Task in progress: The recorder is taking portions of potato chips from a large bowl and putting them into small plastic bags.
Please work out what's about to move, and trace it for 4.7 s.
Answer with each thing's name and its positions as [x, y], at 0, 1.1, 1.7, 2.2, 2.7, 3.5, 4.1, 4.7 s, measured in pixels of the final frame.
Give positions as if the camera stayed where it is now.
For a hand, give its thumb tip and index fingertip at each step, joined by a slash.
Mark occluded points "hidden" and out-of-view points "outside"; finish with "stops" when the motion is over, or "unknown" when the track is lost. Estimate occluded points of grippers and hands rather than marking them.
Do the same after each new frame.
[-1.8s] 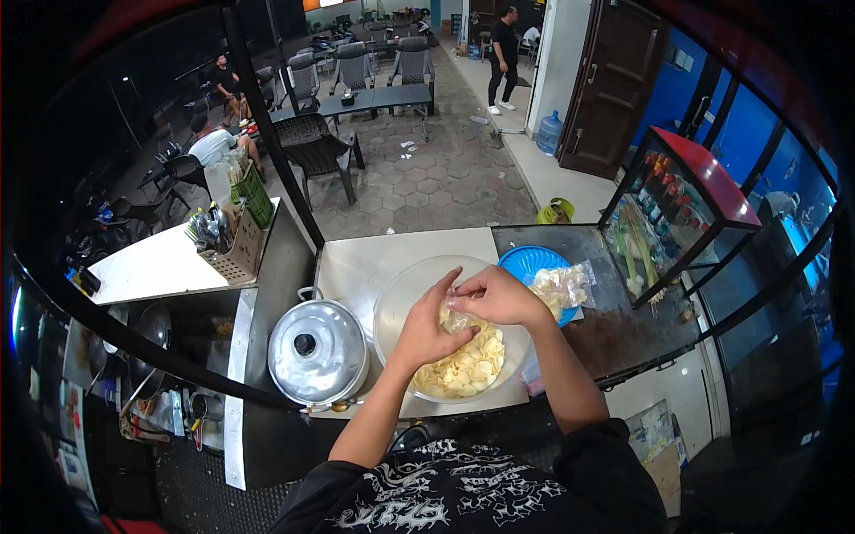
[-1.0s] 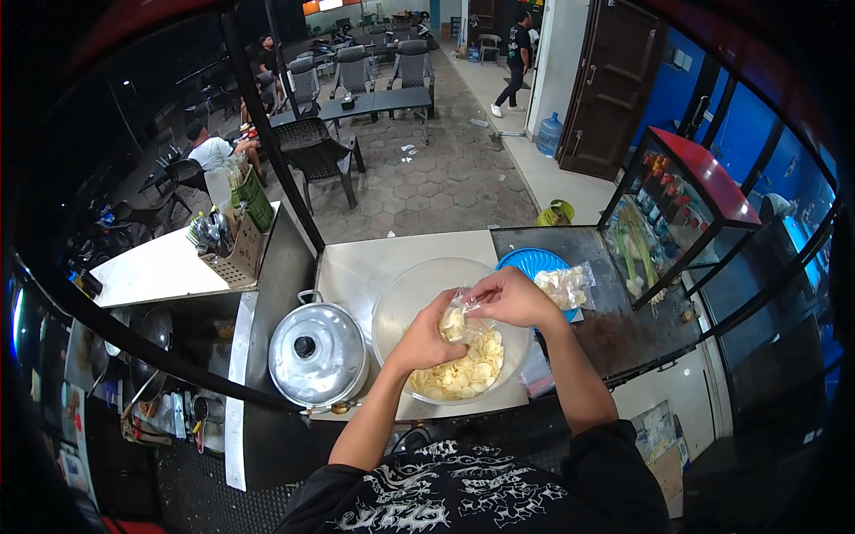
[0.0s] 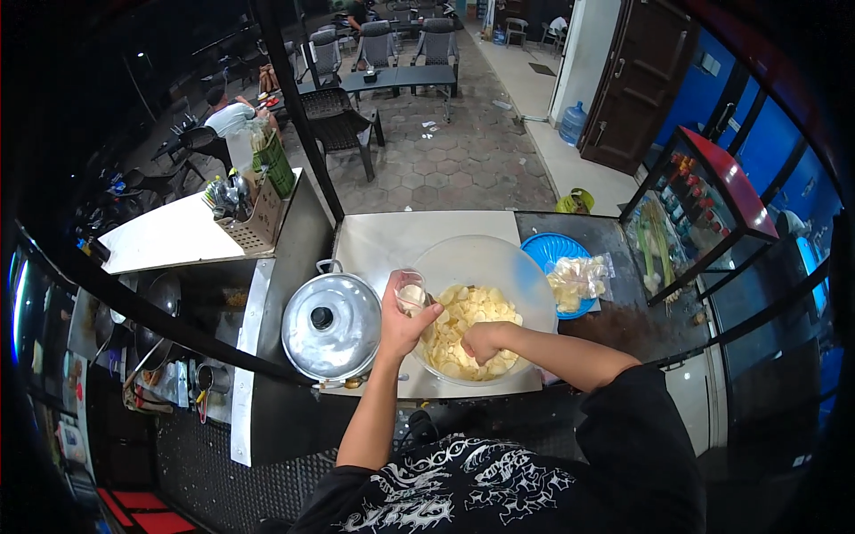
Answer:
small clear plastic bag: [412, 296] [466, 289] [449, 287] [470, 290] [496, 291] [514, 288] [488, 303] [473, 290]
handful of potato chips: [468, 354] [476, 285] hidden hidden hidden hidden hidden hidden
left hand: [442, 309]/[420, 275] [492, 307]/[462, 265] [482, 306]/[447, 268] [449, 273]/[455, 273] [483, 265]/[478, 265] [489, 268]/[489, 267] [481, 269]/[483, 267] [458, 261]/[464, 262]
right hand: [484, 366]/[477, 353] [484, 276]/[477, 266] [461, 290]/[467, 278] [495, 268]/[492, 261] [513, 268]/[513, 262] [526, 259]/[521, 259] [501, 275]/[499, 271] [494, 263]/[493, 262]

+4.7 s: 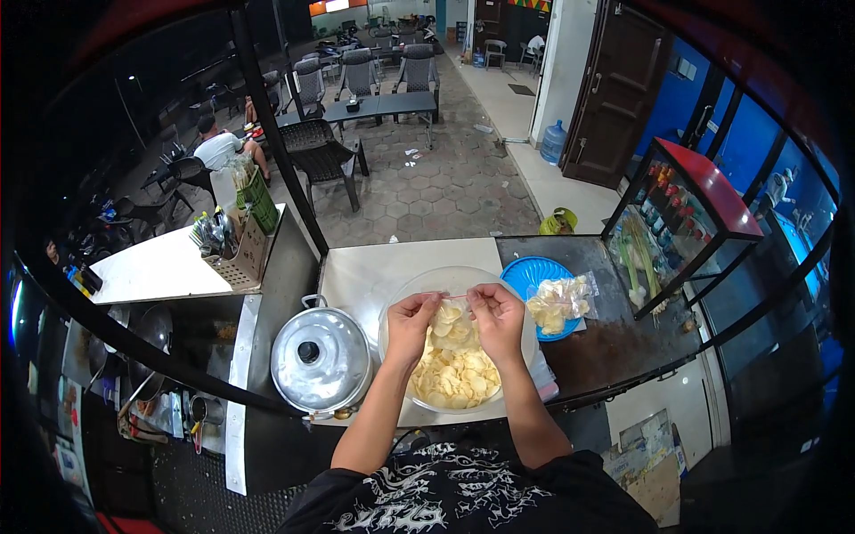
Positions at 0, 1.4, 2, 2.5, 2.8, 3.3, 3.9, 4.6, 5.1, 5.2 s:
small clear plastic bag: [452, 322] [424, 355] [459, 349] [499, 336] [512, 335] [574, 312] [550, 309] stops
left hand: [435, 295]/[442, 295] [427, 323]/[430, 320] [455, 323]/[458, 325] [482, 319]/[482, 322] [499, 313]/[499, 318] [560, 335]/[551, 319] [410, 333]/[403, 321] [373, 381]/[368, 374] [350, 389]/[349, 386] [346, 390]/[346, 387]
right hand: [470, 295]/[469, 294] [436, 323]/[439, 325] [467, 321]/[465, 322] [512, 308]/[506, 313] [521, 310]/[517, 313] [593, 309]/[587, 307] [573, 294]/[568, 299] [555, 362]/[559, 369] [539, 391]/[549, 394] [539, 390]/[545, 395]

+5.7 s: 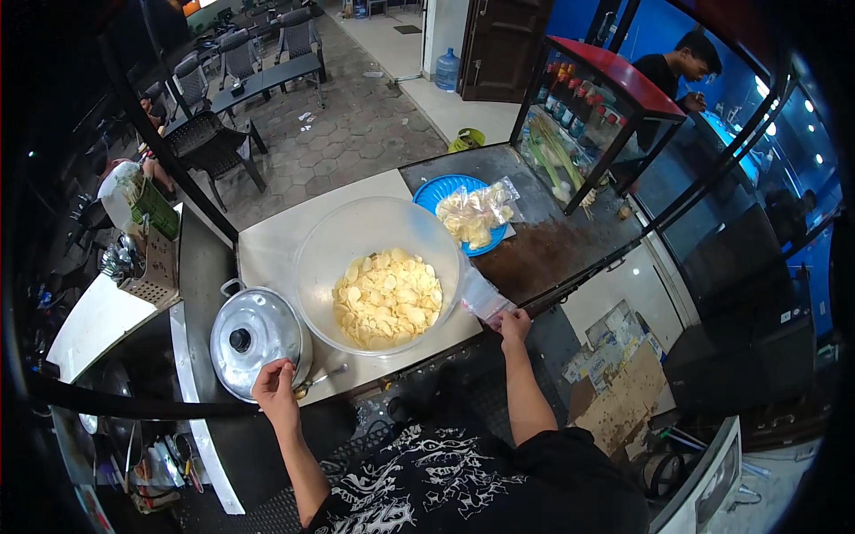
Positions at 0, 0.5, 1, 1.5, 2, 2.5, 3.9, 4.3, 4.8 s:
small clear plastic bag: [486, 302] [480, 295] [499, 284] [420, 259] [390, 289] [369, 305] [382, 287] [394, 276] [382, 263]
left hand: [288, 364]/[287, 361] [292, 350]/[290, 347] [461, 302]/[448, 278] [423, 267]/[418, 265] [379, 274]/[384, 282] [355, 281]/[363, 300] [361, 268]/[359, 285] [389, 269]/[381, 285] [364, 259]/[362, 247]
right hand: [502, 311]/[506, 309] [508, 296]/[504, 305] [508, 259]/[513, 273] [431, 267]/[427, 258] [399, 284]/[390, 275] [364, 284]/[368, 300] [383, 271]/[381, 279] [406, 280]/[400, 283] [411, 274]/[389, 243]

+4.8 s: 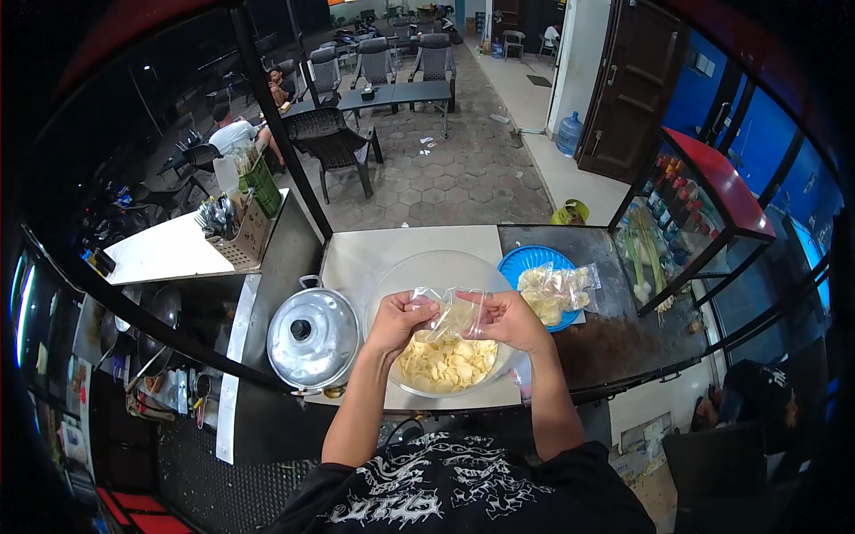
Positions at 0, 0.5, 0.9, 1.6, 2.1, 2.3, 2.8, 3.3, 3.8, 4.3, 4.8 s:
small clear plastic bag: [449, 315] [442, 322] [445, 308] [445, 318] [455, 324] [459, 339] [378, 322] [354, 344] [384, 321] [412, 309] [428, 297]
handful of potato chips: hidden hidden hidden hidden hidden hidden hidden hidden hidden [456, 312] [443, 276]
left hand: [434, 306]/[436, 294] [415, 318]/[407, 279] [428, 318]/[428, 308] [417, 295]/[424, 310] [449, 348]/[434, 280] [479, 365]/[472, 309] [417, 341]/[393, 301] [386, 354]/[362, 322] [420, 337]/[389, 295] [433, 324]/[414, 290] [452, 313]/[433, 281]
right hand: [470, 334]/[460, 299] [463, 335]/[458, 309] [480, 306]/[474, 286] [462, 339]/[457, 301] [471, 349]/[462, 311] [466, 355]/[451, 325] [451, 323]/[437, 318] [469, 390]/[446, 357] [473, 385]/[445, 360] [464, 327]/[451, 312] [444, 280]/[436, 272]

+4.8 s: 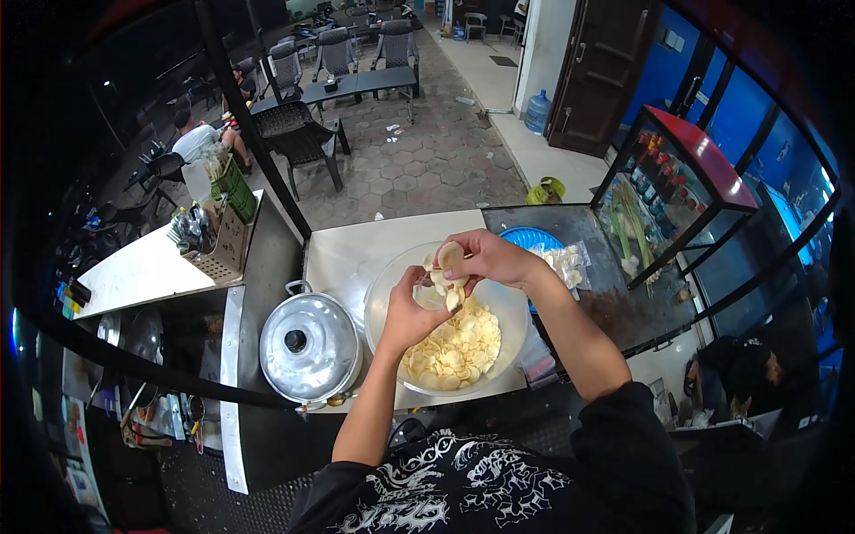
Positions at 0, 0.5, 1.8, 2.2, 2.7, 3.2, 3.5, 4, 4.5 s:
small clear plastic bag: [430, 294] [431, 295] [411, 309] [422, 305] [438, 301] [407, 307] [407, 309] [403, 305] [401, 303]
handful of potato chips: [448, 271] [445, 292] hidden hidden hidden hidden hidden hidden hidden
handful of potato chips: hidden hidden hidden [453, 315] [445, 293] [410, 293] [414, 302] hidden hidden
left hand: [458, 308]/[432, 276] [455, 311]/[429, 278] [452, 320]/[406, 283] [447, 316]/[418, 281] [458, 315]/[432, 283] [438, 311]/[407, 286] [433, 310]/[398, 290] [430, 307]/[401, 284] [437, 315]/[419, 295]
right hand: [449, 276]/[438, 267] [444, 275]/[426, 255] [455, 368]/[440, 356] [466, 337]/[458, 329] [445, 288]/[427, 268] [462, 296]/[448, 288] [465, 328]/[451, 310] [470, 332]/[463, 319] [467, 335]/[464, 322]

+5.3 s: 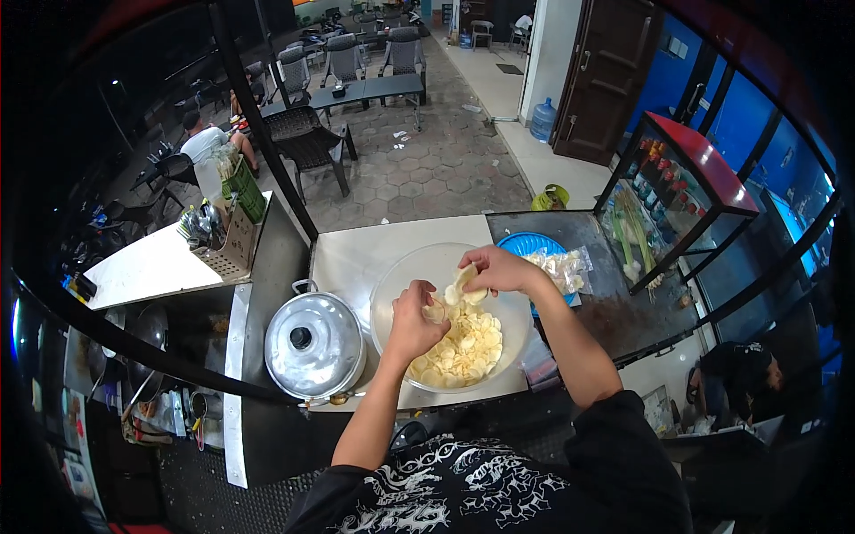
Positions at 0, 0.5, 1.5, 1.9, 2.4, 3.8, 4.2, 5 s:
small clear plastic bag: [436, 308] [440, 303] [451, 313] [445, 311] [456, 300] [457, 298] [456, 290] [447, 289]
handful of potato chips: [464, 284] [441, 298] [455, 289] [443, 275] [452, 271] hidden hidden hidden
left hand: [446, 320]/[432, 289] [455, 314]/[432, 272] [452, 309]/[441, 274] [426, 283]/[430, 285] [434, 282]/[436, 278] [444, 284]/[446, 284] [438, 274]/[438, 275] [442, 283]/[441, 273]
right hand: [468, 295]/[461, 279] [462, 295]/[451, 287] [465, 297]/[463, 300] [464, 275]/[462, 280] [475, 280]/[474, 279] [478, 282]/[481, 279] [475, 271]/[478, 269] [468, 262]/[470, 264]

